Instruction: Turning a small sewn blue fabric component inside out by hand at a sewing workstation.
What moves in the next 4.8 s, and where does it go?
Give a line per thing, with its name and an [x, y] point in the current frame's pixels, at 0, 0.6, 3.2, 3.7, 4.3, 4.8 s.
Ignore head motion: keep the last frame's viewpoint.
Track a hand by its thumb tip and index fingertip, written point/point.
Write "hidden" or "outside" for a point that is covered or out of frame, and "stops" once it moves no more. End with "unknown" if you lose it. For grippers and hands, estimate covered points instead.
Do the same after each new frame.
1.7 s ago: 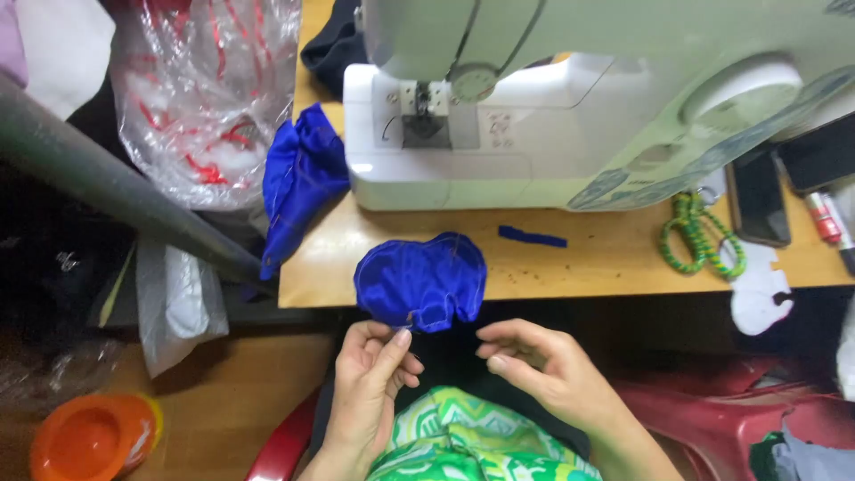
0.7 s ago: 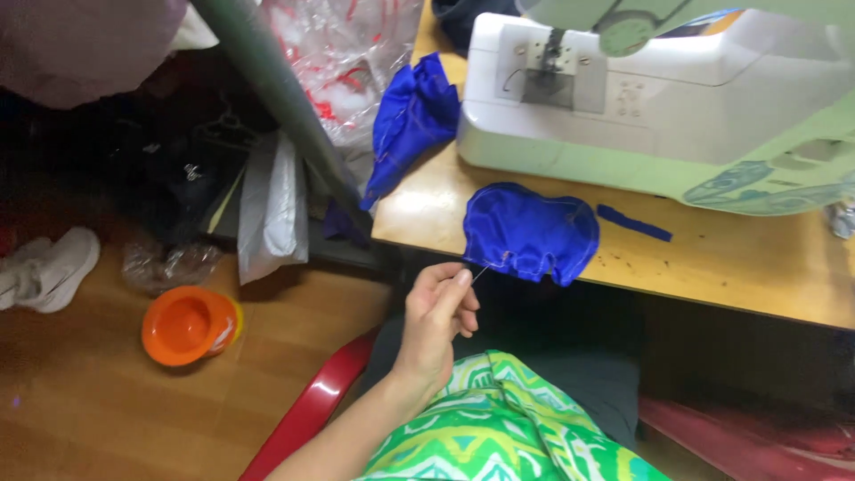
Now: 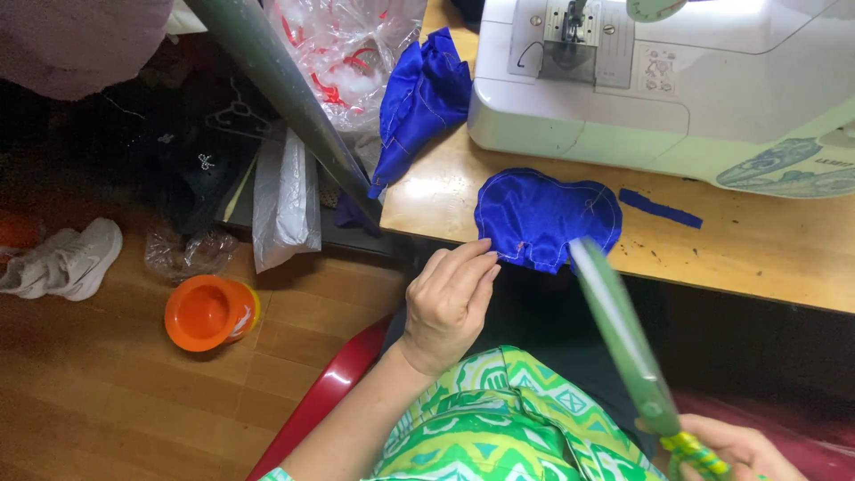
small sewn blue satin piece: [548, 218] [547, 220] [587, 220] [601, 219] [595, 232] [589, 271]
scissors with green and yellow wrapped handles: hidden [609, 409] outside outside stops
left hand: [492, 264]/[494, 257] [491, 265]/[488, 263] [531, 243]/[545, 242] [567, 229]/[560, 228] [600, 238]/[587, 228] [611, 253]/[609, 244]

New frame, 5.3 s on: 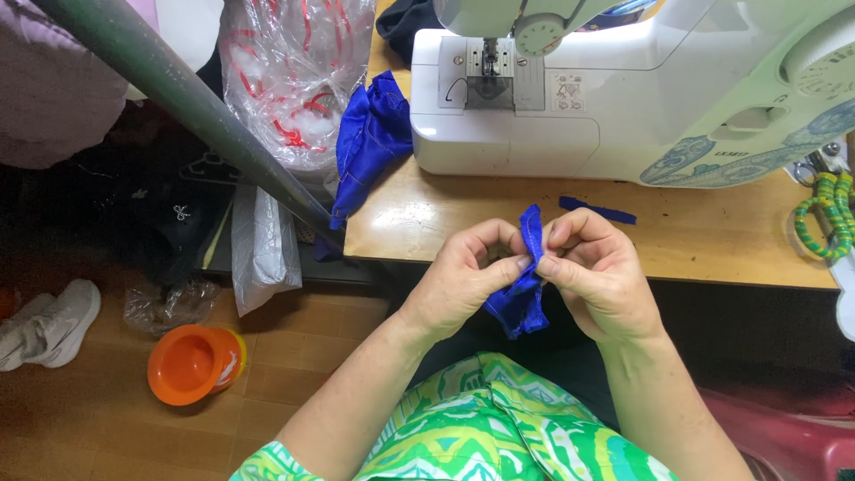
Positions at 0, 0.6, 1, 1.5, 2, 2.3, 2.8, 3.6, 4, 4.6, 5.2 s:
small sewn blue satin piece: [524, 277] [535, 285] [531, 283] [531, 283] [532, 278] [531, 263] [515, 236] [513, 246] [519, 240] [529, 238] [527, 226]
left hand: [537, 261]/[533, 252] [540, 281]/[538, 274] [538, 276]/[537, 264] [534, 278]/[533, 272] [537, 272]/[536, 268] [522, 268]/[527, 261] [532, 275]/[556, 269] outside [529, 438]/[527, 443] [536, 254]/[528, 248] [552, 261]/[544, 254]
right hand: [537, 258]/[553, 241] [538, 281]/[550, 244] [535, 283]/[546, 249] [534, 283]/[545, 245] [540, 277]/[549, 249] [542, 263]/[545, 254] [550, 265]/[558, 252] [539, 245]/[561, 237] [549, 238]/[559, 223] [535, 248]/[566, 241] [535, 245]/[559, 227]

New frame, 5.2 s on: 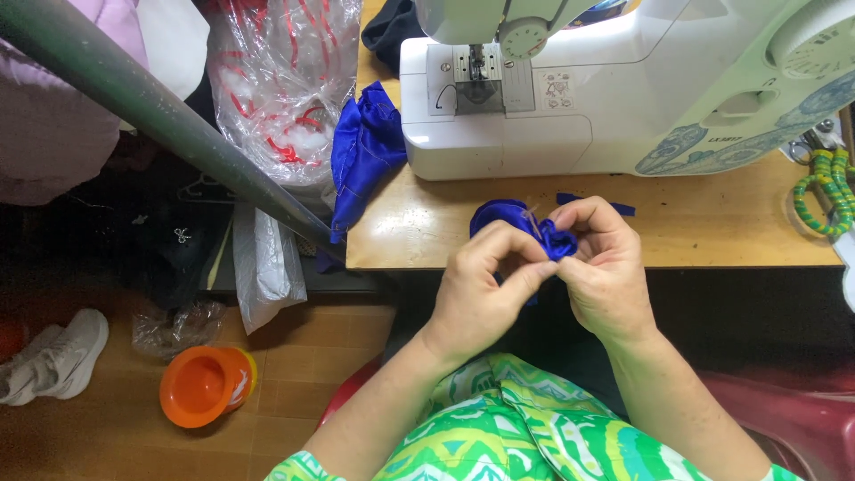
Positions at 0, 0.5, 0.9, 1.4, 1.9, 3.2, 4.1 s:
small sewn blue satin piece: [526, 230] [550, 245] [558, 250] [553, 250] [588, 260] [576, 283] [606, 299]
left hand: [554, 263]/[546, 257] [544, 257]/[531, 237] [561, 269]/[563, 275] [582, 302]/[599, 304] [572, 268]/[567, 269] [539, 261]/[547, 262] [558, 285]/[548, 275]
right hand: [536, 248]/[559, 228] [532, 245]/[579, 266] [530, 259]/[530, 244] [546, 249]/[570, 253] [562, 238]/[594, 266] [551, 244]/[580, 279] [588, 267]/[610, 285]

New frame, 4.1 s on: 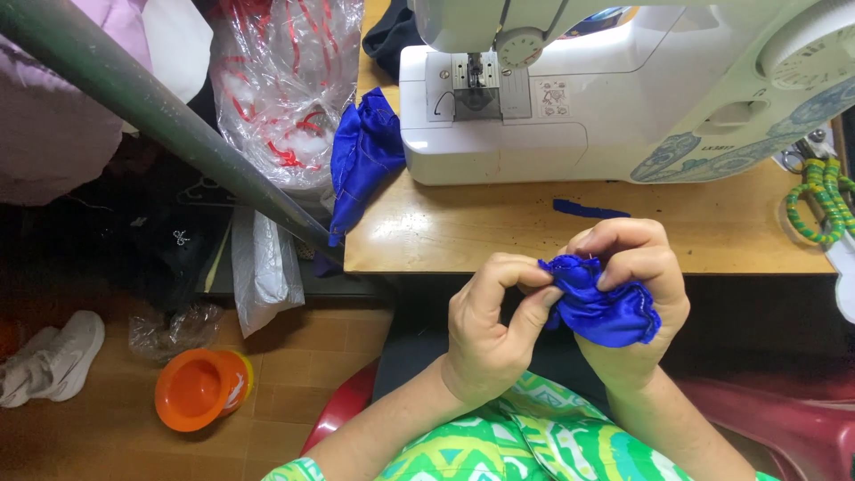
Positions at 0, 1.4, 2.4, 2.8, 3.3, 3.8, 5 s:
small sewn blue satin piece: [598, 302] [576, 280] [496, 269] [499, 267] [499, 246] [547, 254] [495, 233]
left hand: [551, 288]/[542, 278] [541, 269]/[542, 253] [466, 222]/[461, 213] [460, 223]/[459, 208] [427, 229]/[422, 211] [537, 260]/[527, 212] [454, 210]/[456, 203]
right hand: [581, 271]/[602, 288] [535, 265]/[574, 269] [652, 245]/[575, 260] [492, 294]/[523, 274] [552, 282]/[586, 274] [561, 275]/[572, 248] [556, 236]/[562, 213]

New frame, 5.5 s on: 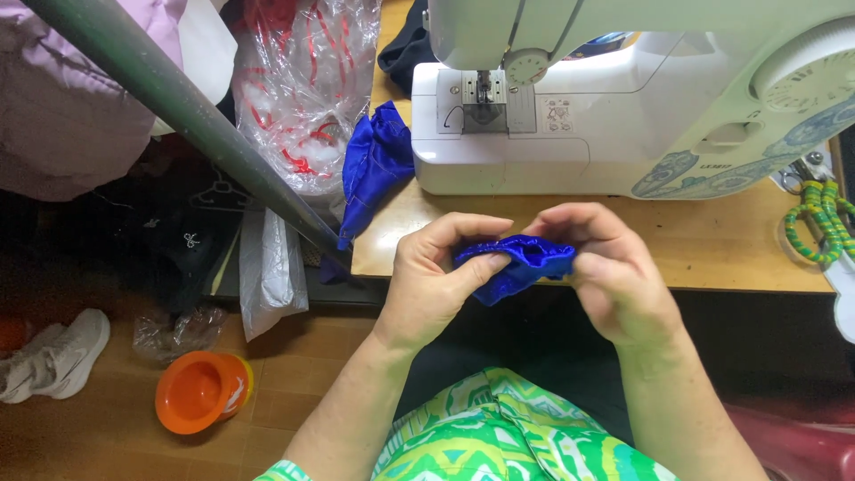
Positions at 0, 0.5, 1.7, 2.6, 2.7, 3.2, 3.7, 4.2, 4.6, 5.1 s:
small sewn blue satin piece: [518, 263] [531, 279] [560, 333] [572, 338] [574, 335] [572, 346] [561, 338] [545, 324] [534, 300] [515, 289]
left hand: [510, 260]/[506, 222] [523, 281]/[519, 217] [539, 341]/[544, 268] [549, 330]/[549, 261] [550, 326]/[534, 290] [544, 337]/[555, 342] [542, 328]/[558, 339] [546, 313]/[528, 249] [516, 302]/[533, 251] [513, 247]/[499, 256]
right hand: [573, 262]/[543, 215] [556, 282]/[549, 239] [630, 298]/[617, 323] [616, 305]/[607, 320] [619, 302]/[602, 317] [605, 302]/[598, 322] [574, 296]/[570, 312] [578, 280]/[568, 300] [559, 280]/[552, 285] [534, 261]/[531, 261]

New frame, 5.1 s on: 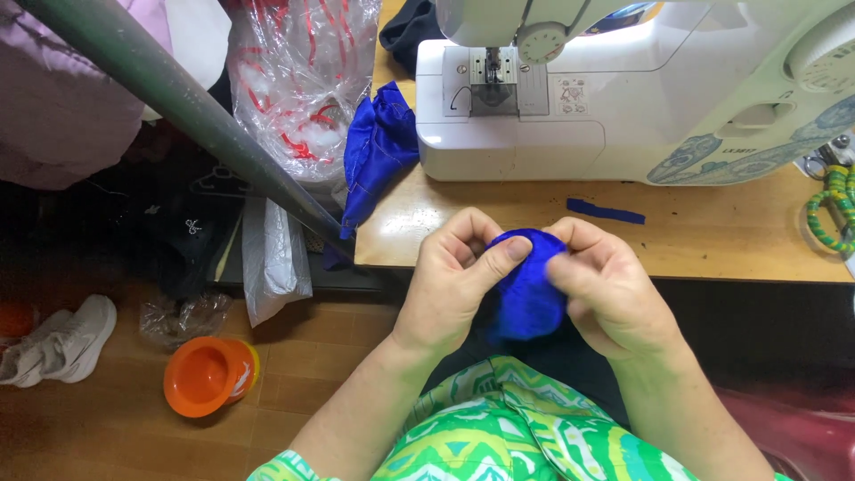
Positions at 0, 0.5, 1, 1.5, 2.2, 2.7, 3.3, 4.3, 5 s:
small sewn blue satin piece: [525, 285] [523, 277] [564, 290] [566, 294] [569, 308] [542, 305] [541, 241] [564, 261] [557, 199]
left hand: [523, 241]/[508, 250] [536, 265]/[512, 216] [532, 303]/[559, 230] [556, 282]/[549, 224] [546, 286]/[530, 231] [533, 254]/[531, 222] [530, 252]/[522, 220] [540, 277]/[541, 245] [557, 225]/[573, 199]
right hand: [545, 255]/[541, 254] [544, 257]/[558, 264] [586, 323]/[616, 261] [574, 290]/[595, 284] [612, 315]/[622, 314] [566, 295]/[564, 262] [529, 285]/[557, 268] [560, 278]/[548, 266] [557, 236]/[543, 197]

